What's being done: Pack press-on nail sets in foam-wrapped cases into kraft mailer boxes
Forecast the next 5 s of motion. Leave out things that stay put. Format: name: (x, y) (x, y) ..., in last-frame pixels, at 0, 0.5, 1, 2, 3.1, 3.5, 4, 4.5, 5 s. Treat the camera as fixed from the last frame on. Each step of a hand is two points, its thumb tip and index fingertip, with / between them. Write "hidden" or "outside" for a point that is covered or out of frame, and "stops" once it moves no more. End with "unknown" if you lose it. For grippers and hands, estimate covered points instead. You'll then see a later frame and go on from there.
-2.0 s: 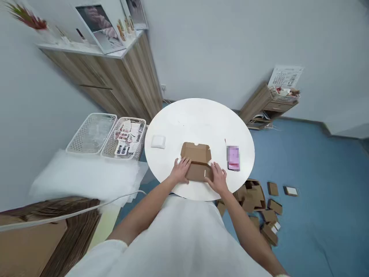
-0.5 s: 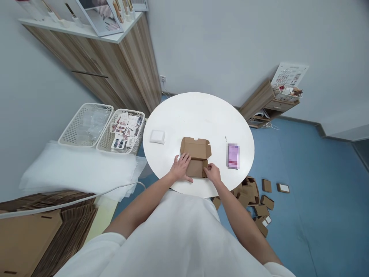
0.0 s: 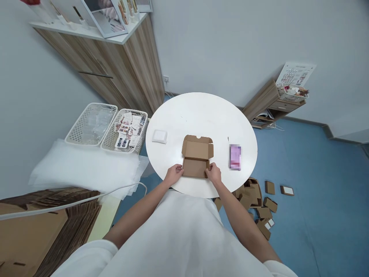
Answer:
kraft mailer box: (197, 158) (199, 157) (203, 156) stops
white foam-wrapped case: (160, 136) (160, 136) (160, 136) (160, 136) (162, 138) (189, 150) (205, 163) stops
left hand: (183, 170)/(182, 167) (185, 169)/(184, 165) (188, 164)/(189, 161) (156, 146)/(151, 145) (158, 141)/(158, 136) (182, 155)/(183, 147) (197, 166)/(200, 159) (194, 167)/(196, 165) (196, 159)/(194, 159)
right hand: (208, 170)/(209, 169) (209, 170)/(211, 168) (215, 169)/(214, 165) (179, 156)/(180, 152) unknown

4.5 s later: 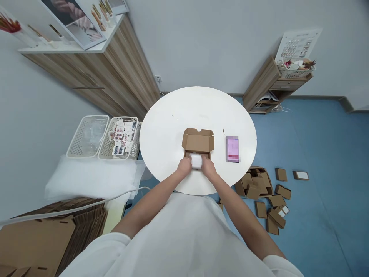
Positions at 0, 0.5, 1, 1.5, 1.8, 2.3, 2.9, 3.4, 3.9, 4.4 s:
kraft mailer box: (198, 150) (198, 150) (198, 150) (198, 146) (196, 148) (196, 155) (196, 159) stops
left hand: (190, 165)/(191, 162) (189, 158)/(188, 158) (178, 134)/(181, 139) (184, 139)/(185, 136) (184, 145)/(184, 137) (179, 154)/(184, 141) (184, 154)/(186, 150) (185, 163)/(182, 155) (181, 166)/(182, 159) (181, 169)/(185, 159)
right hand: (204, 167)/(201, 158) (207, 163)/(204, 155) (216, 142)/(214, 145) (213, 141)/(212, 139) (211, 147)/(210, 139) (214, 155)/(209, 145) (213, 160)/(208, 154) (208, 164)/(210, 157) (209, 169)/(210, 162) (208, 173)/(208, 161)

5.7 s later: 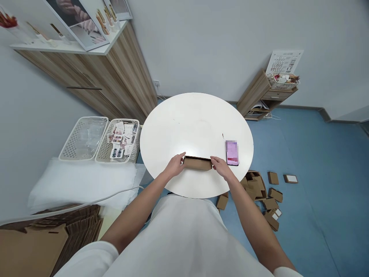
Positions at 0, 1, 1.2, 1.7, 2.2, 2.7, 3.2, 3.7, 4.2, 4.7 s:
kraft mailer box: (197, 163) (197, 164) (197, 164) (197, 165) (196, 165) (199, 166) (200, 169) (201, 169) (200, 168) (202, 172)
left hand: (184, 164)/(186, 155) (185, 159)/(186, 157) (186, 160)/(185, 156) (186, 164)/(185, 160) (185, 165)/(186, 160) (186, 174)/(187, 165) (193, 175)/(187, 168) (192, 175)/(189, 167) (189, 173)/(186, 165) (190, 177)/(190, 167)
right hand: (212, 160)/(209, 158) (212, 165)/(210, 160) (213, 163)/(211, 160) (211, 166)/(210, 163) (210, 167)/(209, 162) (211, 175)/(211, 170) (212, 178)/(214, 169) (211, 177)/(212, 169) (210, 175)/(214, 167) (210, 184)/(214, 175)

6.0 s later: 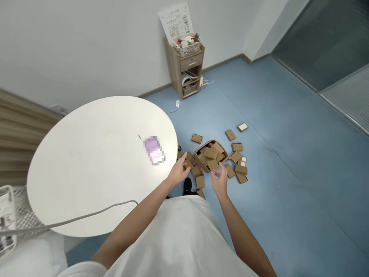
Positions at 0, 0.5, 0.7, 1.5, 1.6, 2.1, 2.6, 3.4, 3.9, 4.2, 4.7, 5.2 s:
card of dark press-on nails: outside outside outside outside outside outside outside (1, 249) outside outside outside outside
left hand: (190, 168)/(187, 153) (126, 204)/(125, 193) (85, 244)/(86, 230) outside outside outside outside outside outside outside outside outside
right hand: (213, 172)/(219, 163) (151, 193)/(152, 184) (118, 220)/(120, 206) (29, 276)/(36, 267) (27, 272)/(34, 263) (5, 265)/(12, 258) outside (8, 251)/outside outside outside outside outside

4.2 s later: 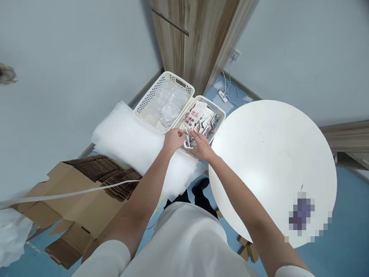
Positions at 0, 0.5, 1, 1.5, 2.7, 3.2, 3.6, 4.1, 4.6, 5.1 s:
card of dark press-on nails: (189, 141) (189, 147) (189, 144) (185, 141) (239, 175) (226, 155) (226, 152) (226, 152) (229, 152) (230, 151)
card of pink press-on nails: (191, 119) (191, 129) (192, 127) stops
left hand: (184, 136)/(185, 136) (183, 143)/(183, 142) (183, 142)/(184, 139) (179, 140)/(179, 139) (233, 180)/(234, 169) (221, 159)/(223, 150) (219, 155)/(222, 147) (216, 152)/(224, 144) (217, 158)/(224, 149) (222, 149)/(228, 143)
right hand: (190, 151)/(190, 132) (200, 136)/(201, 132) (201, 128)/(200, 128) (198, 129)/(199, 129) (243, 185)/(247, 172) (229, 163)/(231, 153) (229, 163)/(233, 152) (231, 168)/(234, 161) (236, 161)/(240, 151) (236, 165)/(238, 157)

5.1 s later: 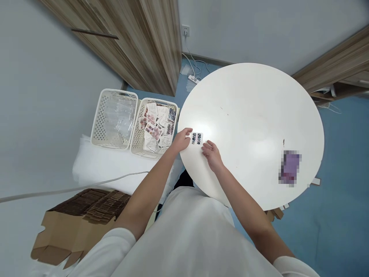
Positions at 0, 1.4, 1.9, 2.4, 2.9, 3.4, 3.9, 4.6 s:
left hand: (187, 140)/(192, 131) (190, 140)/(192, 130) (190, 140)/(191, 129) (180, 152)/(176, 138) (138, 173)/(130, 165) (111, 136)/(105, 129) (107, 126)/(107, 122) (101, 131)/(102, 126)
right hand: (204, 149)/(207, 141) (201, 142)/(201, 132) (201, 142)/(203, 130) (203, 152)/(205, 138) (169, 162)/(165, 157) (128, 136)/(119, 125) (122, 123)/(110, 106) (123, 127)/(113, 111)

